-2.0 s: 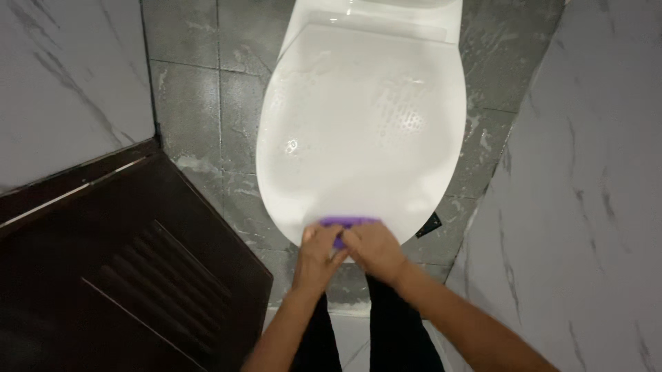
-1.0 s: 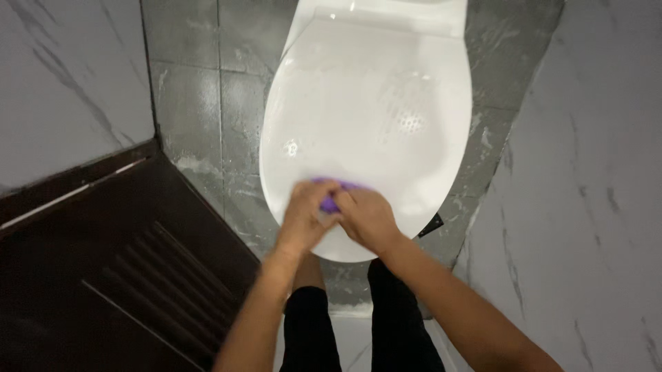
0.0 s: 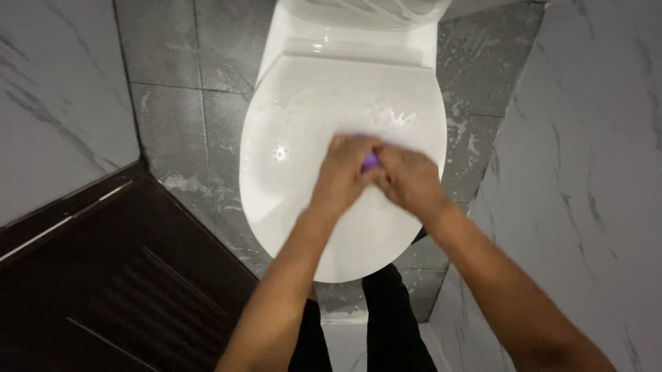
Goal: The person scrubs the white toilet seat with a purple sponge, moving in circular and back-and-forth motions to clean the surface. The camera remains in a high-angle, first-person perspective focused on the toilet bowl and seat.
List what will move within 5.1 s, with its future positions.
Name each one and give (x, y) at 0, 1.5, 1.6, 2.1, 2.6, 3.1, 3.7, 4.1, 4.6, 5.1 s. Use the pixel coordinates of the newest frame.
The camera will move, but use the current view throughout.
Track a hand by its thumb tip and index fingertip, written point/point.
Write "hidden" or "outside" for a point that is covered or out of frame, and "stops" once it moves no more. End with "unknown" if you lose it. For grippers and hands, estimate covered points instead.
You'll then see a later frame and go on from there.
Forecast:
purple scrubbing sponge: (370, 157) (338, 125) (317, 99) (277, 215) (253, 185) (268, 222) (316, 253) (317, 263) (375, 190) (364, 206)
left hand: (383, 173)/(381, 144) (354, 145)/(350, 112) (335, 122)/(329, 84) (286, 232)/(274, 213) (267, 195)/(256, 175) (271, 244)/(257, 224) (323, 274)/(315, 255) (322, 281)/(312, 262) (382, 217)/(385, 186) (362, 226)/(360, 203)
right hand: (366, 170)/(380, 161) (336, 142)/(345, 120) (314, 118)/(323, 94) (272, 228)/(261, 211) (256, 197)/(259, 184) (260, 239)/(248, 220) (310, 270)/(313, 258) (311, 273)/(307, 262) (368, 211)/(382, 206) (359, 216)/(365, 212)

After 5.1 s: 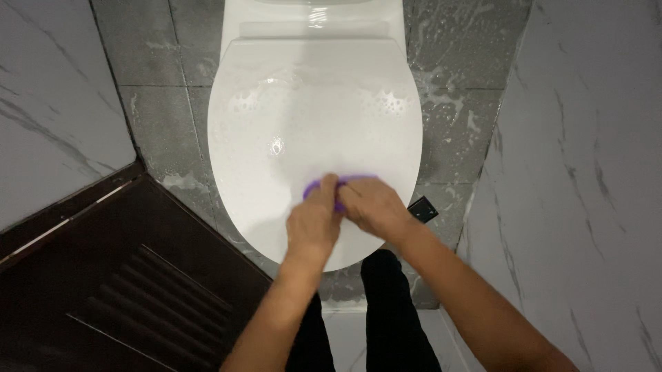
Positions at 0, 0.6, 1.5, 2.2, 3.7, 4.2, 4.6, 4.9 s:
purple scrubbing sponge: (340, 190) (341, 168) (321, 148) (364, 105) (379, 233) (342, 219) (287, 233) (251, 206)
left hand: (338, 210)/(336, 187) (353, 178)/(343, 171) (325, 155)/(321, 142) (356, 101)/(357, 98) (377, 245)/(378, 241) (340, 228)/(340, 229) (279, 245)/(283, 245) (246, 213)/(249, 211)
right hand: (338, 201)/(344, 197) (340, 176)/(354, 178) (326, 165)/(334, 156) (363, 129)/(370, 112) (379, 245)/(388, 250) (349, 234)/(353, 231) (283, 245)/(293, 245) (245, 222)/(254, 216)

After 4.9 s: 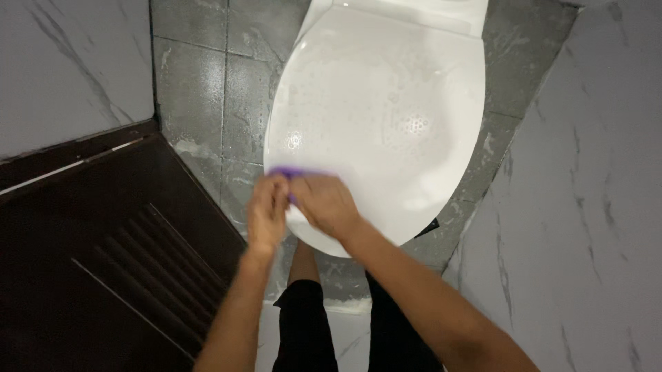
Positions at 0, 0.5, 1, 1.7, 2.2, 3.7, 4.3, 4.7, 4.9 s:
purple scrubbing sponge: (296, 181) (337, 164) (368, 168) (302, 117) (270, 181) (333, 194) (355, 75) (389, 101) (341, 44)
left hand: (289, 187)/(289, 186) (335, 171)/(332, 163) (373, 169)/(371, 167) (296, 115)/(300, 114) (259, 187)/(265, 191) (329, 200)/(329, 197) (355, 70)/(355, 69) (387, 96)/(389, 87) (339, 37)/(344, 37)
right hand: (290, 195)/(297, 191) (339, 183)/(342, 173) (365, 192)/(375, 181) (307, 141)/(314, 126) (259, 194)/(270, 195) (329, 208)/(340, 209) (346, 102)/(362, 90) (375, 119)/(392, 106) (330, 73)/(335, 52)

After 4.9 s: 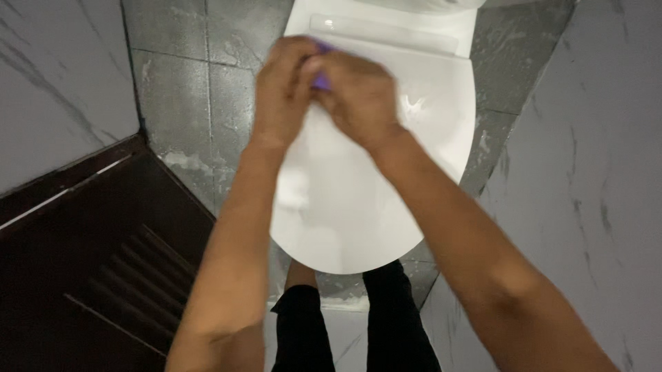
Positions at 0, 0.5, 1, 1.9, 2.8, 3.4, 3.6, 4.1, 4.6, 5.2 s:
purple scrubbing sponge: (321, 65) (289, 213) (276, 187) (352, 248) (415, 183) (447, 132) (456, 93) (383, 206) (369, 170) (330, 104)
left hand: (316, 63)/(323, 59) (275, 217)/(278, 218) (262, 188)/(264, 186) (346, 259)/(346, 256) (421, 193)/(416, 189) (456, 136)/(446, 137) (464, 96)/(456, 100) (381, 216)/(376, 210) (367, 174)/(365, 172) (321, 103)/(324, 103)
right hand: (312, 92)/(316, 71) (283, 223)/(291, 220) (266, 198)/(276, 197) (348, 258)/(354, 262) (406, 202)/(423, 201) (426, 151)/(444, 148) (434, 112)/(452, 105) (376, 218)/(383, 212) (362, 189)/(374, 179) (329, 129)/(334, 107)

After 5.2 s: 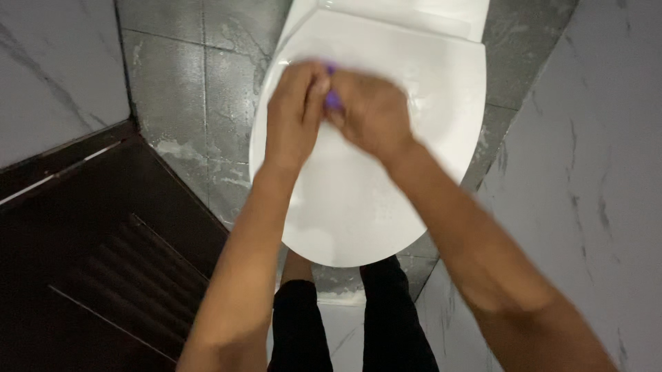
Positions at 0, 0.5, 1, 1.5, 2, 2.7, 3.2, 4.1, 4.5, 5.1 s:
purple scrubbing sponge: (331, 88) (288, 175) (285, 229) (307, 248) (277, 195) (265, 82) (291, 76) (425, 78) (439, 140) (437, 199)
left hand: (323, 85)/(326, 86) (280, 182)/(283, 180) (274, 239)/(277, 235) (298, 259)/(299, 258) (263, 204)/(267, 203) (258, 81)/(262, 84) (282, 70)/(287, 77) (428, 71)/(427, 72) (448, 139)/(442, 139) (450, 203)/(449, 196)
right hand: (329, 115)/(335, 92) (288, 189)/(299, 184) (275, 239)/(287, 240) (303, 257)/(311, 259) (261, 212)/(279, 206) (269, 106)/(274, 88) (292, 96)/(300, 80) (404, 98)/(426, 85) (419, 154)/(440, 151) (428, 208)/(441, 205)

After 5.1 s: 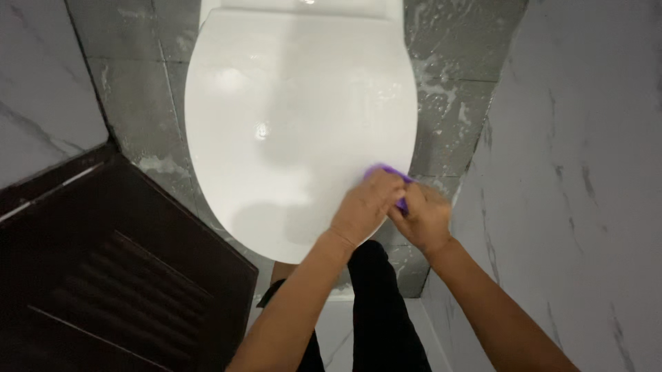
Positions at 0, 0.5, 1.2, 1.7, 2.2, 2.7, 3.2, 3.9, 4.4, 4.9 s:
purple scrubbing sponge: (394, 186) (365, 199) (264, 202) (239, 222) (238, 228) (210, 188) (184, 99) (268, 60) (343, 76) (362, 116)
left hand: (403, 189)/(404, 182) (373, 209)/(374, 199) (260, 213)/(262, 205) (235, 238)/(235, 228) (231, 241)/(235, 234) (194, 199)/(198, 190) (166, 105)/(176, 99) (259, 69)/(267, 54) (345, 77)/(344, 63) (364, 126)/(362, 115)
right hand: (389, 196)/(402, 192) (366, 208)/(380, 216) (258, 222)/(276, 216) (222, 239)/(235, 235) (226, 239)/(242, 240) (201, 200)/(215, 194) (195, 119)/(201, 103) (269, 86)/(284, 67) (334, 96)/(355, 88) (354, 137)/(372, 128)

